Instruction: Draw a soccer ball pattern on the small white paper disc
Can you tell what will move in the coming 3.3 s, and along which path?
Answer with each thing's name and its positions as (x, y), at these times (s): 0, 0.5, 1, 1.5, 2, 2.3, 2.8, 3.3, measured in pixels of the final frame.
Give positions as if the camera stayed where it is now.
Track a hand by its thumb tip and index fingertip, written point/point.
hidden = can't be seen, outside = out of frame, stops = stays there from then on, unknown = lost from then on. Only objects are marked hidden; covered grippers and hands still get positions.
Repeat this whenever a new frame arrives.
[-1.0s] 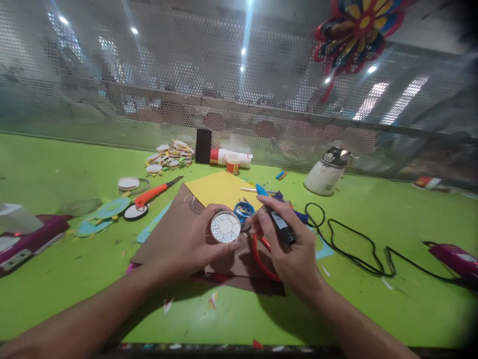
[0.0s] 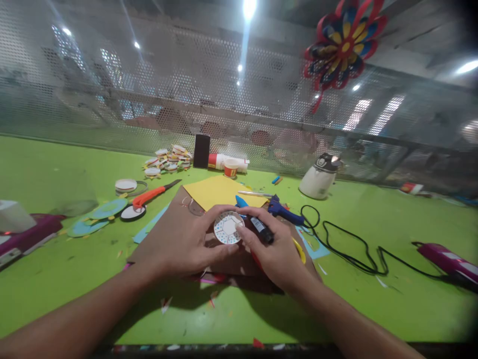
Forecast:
small white patterned paper disc: (229, 227) (230, 227) (228, 226) (230, 229) (232, 234) (233, 236) stops
black and blue marker pen: (255, 221) (257, 220) (262, 218) (293, 227) (288, 231) (273, 234) (269, 234) (267, 233)
left hand: (238, 247)/(239, 213) (238, 246)/(235, 215) (235, 245)/(236, 214) (238, 248)/(236, 219) (238, 252)/(238, 223) (238, 254)/(240, 225) (242, 257)/(240, 231) (240, 260)/(239, 233)
right hand: (240, 228)/(237, 214) (240, 227)/(239, 212) (253, 219)/(249, 201) (276, 220)/(270, 213) (267, 226)/(263, 225) (256, 232)/(253, 226) (251, 233)/(248, 230) (248, 232)/(247, 230)

